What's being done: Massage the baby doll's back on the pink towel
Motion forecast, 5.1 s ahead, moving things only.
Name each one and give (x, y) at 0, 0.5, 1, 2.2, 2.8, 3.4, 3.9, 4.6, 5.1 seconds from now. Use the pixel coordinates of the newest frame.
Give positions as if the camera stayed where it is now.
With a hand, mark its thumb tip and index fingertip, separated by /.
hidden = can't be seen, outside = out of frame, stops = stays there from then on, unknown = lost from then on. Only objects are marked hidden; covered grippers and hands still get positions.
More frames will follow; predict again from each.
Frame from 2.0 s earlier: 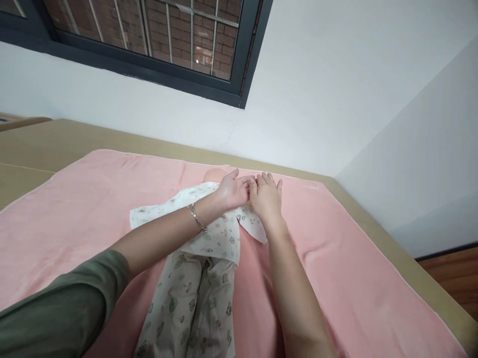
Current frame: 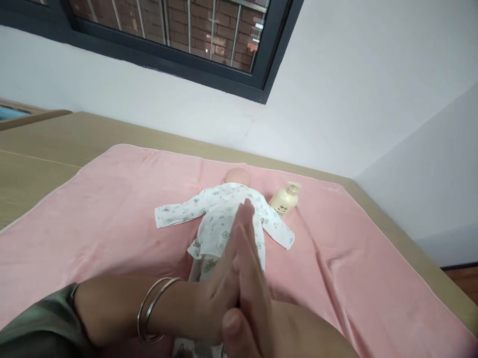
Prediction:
baby doll in white patterned pajamas: (223, 234) (223, 234) (223, 234) (230, 244) (230, 243) (232, 247) (233, 249) (232, 247) (231, 243)
right hand: (196, 294)/(248, 229) (235, 271)/(253, 222) (219, 252)/(233, 202) (238, 201)/(241, 190) (242, 200)/(246, 191) (239, 201)/(246, 190) (244, 204)/(243, 193) (241, 200)/(243, 190) (239, 204)/(241, 192)

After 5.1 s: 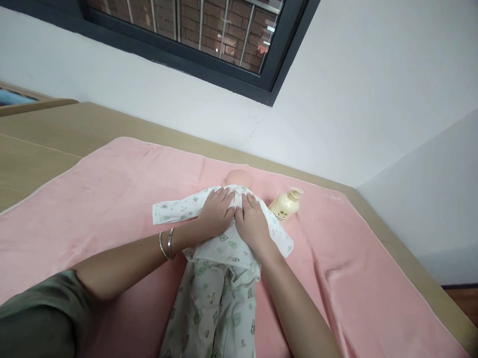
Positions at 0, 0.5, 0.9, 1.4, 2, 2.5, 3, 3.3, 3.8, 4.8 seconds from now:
left hand: (230, 206)/(234, 193) (230, 206)/(234, 193) (230, 206)/(235, 193) (230, 205)/(234, 193) (230, 206)/(233, 196) (228, 203)/(231, 201) (229, 208)/(232, 209) (232, 216)/(234, 201) (230, 208)/(234, 200) (229, 202)/(232, 192)
right hand: (239, 207)/(242, 194) (237, 206)/(242, 192) (238, 206)/(243, 191) (238, 206)/(243, 192) (237, 208)/(239, 195) (234, 215)/(235, 200) (237, 213)/(240, 200) (242, 204)/(239, 197) (240, 210)/(235, 199) (236, 207)/(239, 194)

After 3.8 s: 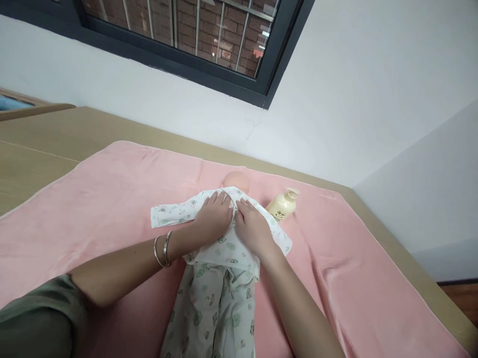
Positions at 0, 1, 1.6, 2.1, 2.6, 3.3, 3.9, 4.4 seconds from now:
left hand: (228, 209)/(232, 202) (227, 204)/(230, 194) (229, 207)/(230, 194) (233, 217)/(234, 201) (228, 207)/(230, 195) (227, 204)/(231, 196) stops

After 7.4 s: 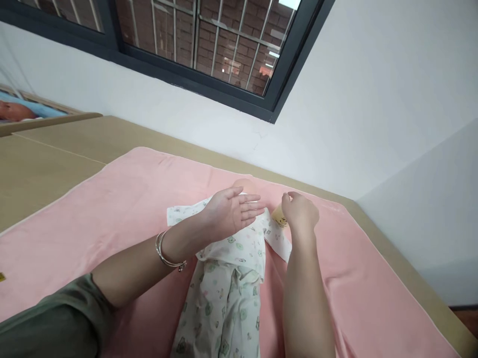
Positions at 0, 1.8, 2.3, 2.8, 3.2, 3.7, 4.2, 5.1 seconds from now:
left hand: (244, 188)/(259, 197) (223, 229)/(238, 191) unknown

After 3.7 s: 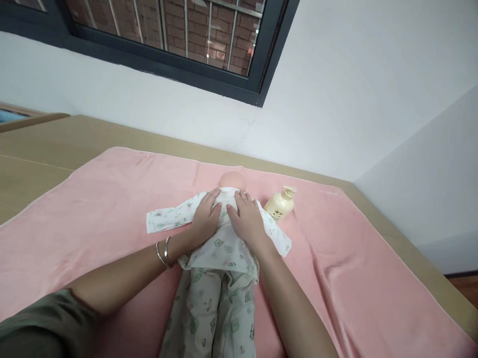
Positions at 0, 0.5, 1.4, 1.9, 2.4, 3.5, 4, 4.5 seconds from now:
left hand: (218, 202)/(222, 190) (218, 203)/(219, 188) (222, 208)/(226, 195) (225, 212)/(226, 200) (223, 204)/(224, 199) (226, 211)/(226, 202) (225, 208)/(224, 197) (224, 213)/(225, 202)
right hand: (228, 205)/(234, 193) (228, 206)/(235, 193) (230, 206)/(237, 194) (234, 207)/(233, 198) (231, 210)/(232, 211) (235, 205)/(237, 209) (235, 208)/(234, 215) (235, 205)/(237, 203)

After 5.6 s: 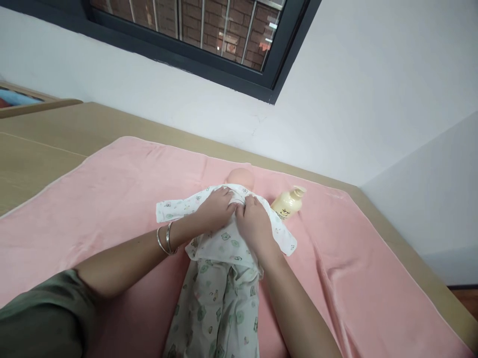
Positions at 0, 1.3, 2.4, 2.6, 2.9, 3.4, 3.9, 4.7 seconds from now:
left hand: (233, 201)/(235, 202) (236, 209)/(235, 199) (233, 201)/(234, 190) (233, 201)/(233, 190) (233, 201)/(233, 190) (235, 203)/(233, 191) (233, 200)/(233, 194) (232, 202)/(232, 203)
right hand: (241, 203)/(241, 202) (248, 198)/(243, 195) (240, 204)/(240, 190) (240, 204)/(241, 190) (240, 203)/(240, 190) (241, 202)/(242, 188) (241, 205)/(237, 196) (239, 204)/(240, 196)

